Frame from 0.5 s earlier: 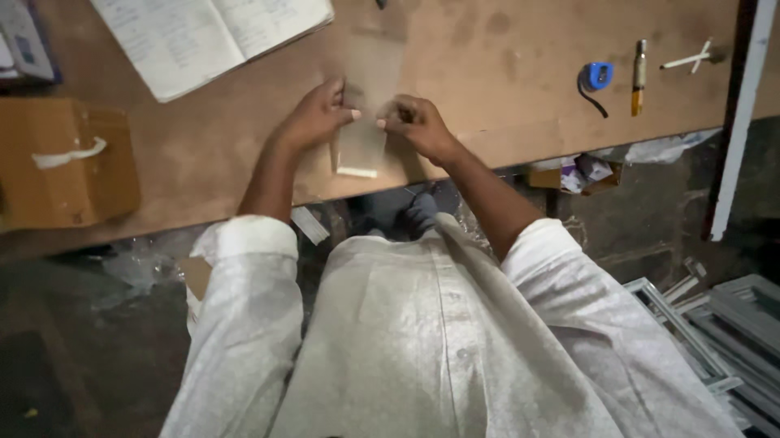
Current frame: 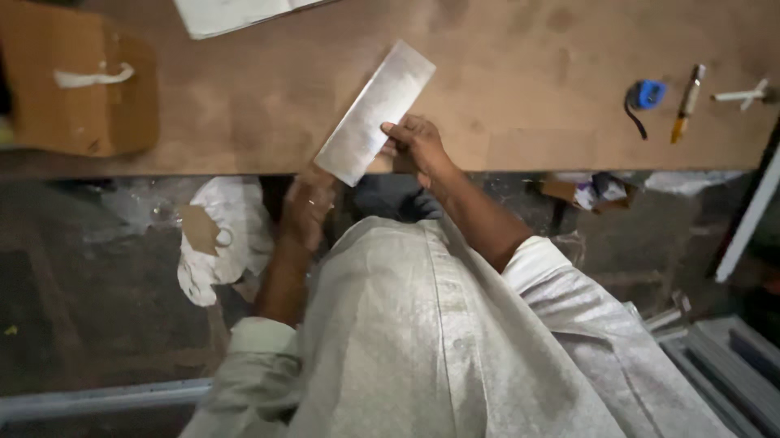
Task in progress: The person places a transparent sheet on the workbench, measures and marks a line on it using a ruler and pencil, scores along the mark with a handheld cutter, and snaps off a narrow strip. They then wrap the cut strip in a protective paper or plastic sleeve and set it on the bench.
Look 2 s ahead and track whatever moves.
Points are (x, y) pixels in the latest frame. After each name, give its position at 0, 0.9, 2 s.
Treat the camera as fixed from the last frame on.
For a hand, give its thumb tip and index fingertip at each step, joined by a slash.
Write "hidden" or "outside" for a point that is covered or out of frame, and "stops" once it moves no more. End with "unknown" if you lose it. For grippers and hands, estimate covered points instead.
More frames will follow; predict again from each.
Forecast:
transparent rectangular strip: (375, 113) (325, 105) (325, 100)
left hand: (303, 173)/(322, 171) (269, 123)/(262, 125) (457, 185)/(447, 182)
right hand: (384, 125)/(387, 130) (350, 179)/(344, 182) (522, 214)/(515, 217)

